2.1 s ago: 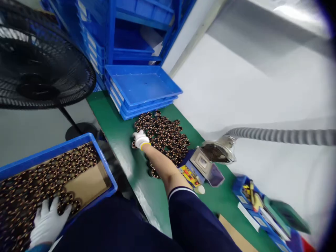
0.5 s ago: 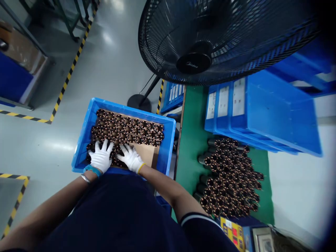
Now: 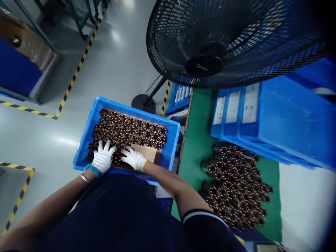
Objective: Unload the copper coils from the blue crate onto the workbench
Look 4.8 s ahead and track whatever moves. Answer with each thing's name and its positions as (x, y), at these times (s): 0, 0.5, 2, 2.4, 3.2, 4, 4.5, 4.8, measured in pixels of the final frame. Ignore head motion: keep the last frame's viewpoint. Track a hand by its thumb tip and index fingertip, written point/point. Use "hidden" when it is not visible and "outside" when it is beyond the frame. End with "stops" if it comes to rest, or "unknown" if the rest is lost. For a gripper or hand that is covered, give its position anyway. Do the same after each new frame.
bunch of copper coils: (125, 156) (126, 158) (125, 157) (125, 157) (126, 157) (144, 160) (207, 181) (206, 185)
right hand: (126, 161)/(122, 160) (128, 162)/(123, 163) (126, 164)/(123, 163) (126, 164)/(123, 163) (123, 162)/(123, 156) (147, 169)/(142, 166) (206, 190)/(201, 180) (180, 175)/(178, 163)

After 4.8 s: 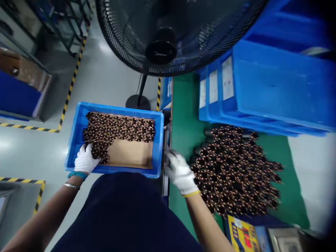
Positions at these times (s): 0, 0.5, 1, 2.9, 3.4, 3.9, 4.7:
bunch of copper coils: (102, 152) (101, 151) (102, 151) (200, 139) (229, 142) stops
bunch of copper coils: (90, 150) (89, 153) (87, 152) hidden hidden (154, 122) (199, 155)
left hand: (101, 156)/(91, 144) (93, 159)/(93, 143) (90, 155)/(95, 144) unknown
right hand: (166, 164)/(165, 153) (99, 152)/(95, 148) (102, 153)/(95, 153) (192, 147)/(195, 132) (187, 166)/(191, 157) (170, 184)/(174, 174) (177, 176)/(189, 167)

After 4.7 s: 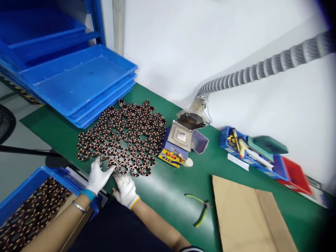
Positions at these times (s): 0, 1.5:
bunch of copper coils: (102, 164) (114, 113)
left hand: (113, 166)/(100, 158) (124, 114)/(114, 115)
right hand: (113, 191)/(113, 174) (119, 191)/(117, 182)

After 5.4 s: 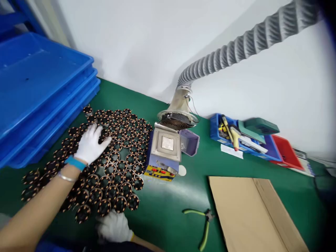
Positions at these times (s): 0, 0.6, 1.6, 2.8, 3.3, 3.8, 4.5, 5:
left hand: (111, 138)/(104, 128) (80, 235)/(71, 223) (136, 167)/(123, 158) (126, 185)/(123, 177) (102, 241)/(103, 233) (95, 234)/(78, 215) (107, 225)/(100, 209) outside

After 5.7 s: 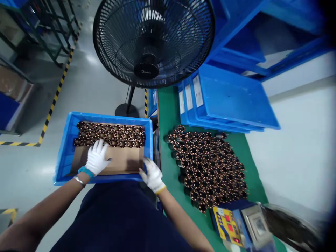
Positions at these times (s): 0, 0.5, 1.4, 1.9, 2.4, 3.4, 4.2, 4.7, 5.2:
bunch of copper coils: (135, 141) (137, 137) (138, 133) (138, 133) hidden hidden hidden hidden hidden
left hand: (110, 157)/(107, 143) (123, 146)/(123, 134) (122, 144)/(123, 133) (123, 144)/(124, 132) (126, 144)/(122, 131) (177, 172)/(176, 148) (175, 171)/(177, 148) (174, 171)/(176, 148) (173, 172)/(174, 150)
right hand: (141, 169)/(142, 158) (131, 143)/(134, 132) (133, 139)/(134, 135) (131, 136)/(134, 132) unknown

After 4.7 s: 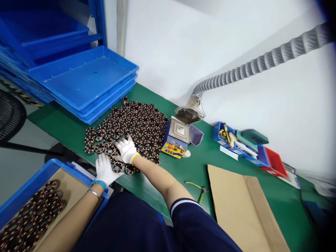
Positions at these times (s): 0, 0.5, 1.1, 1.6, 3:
left hand: (122, 170)/(106, 154) (122, 172)/(108, 156) (120, 173)/(106, 156) (120, 172)/(105, 159) (108, 161)/(100, 153)
right hand: (113, 157)/(115, 142) (102, 158)/(104, 141) (102, 155)/(106, 144) (89, 162)/(90, 153) (118, 185)/(119, 169)

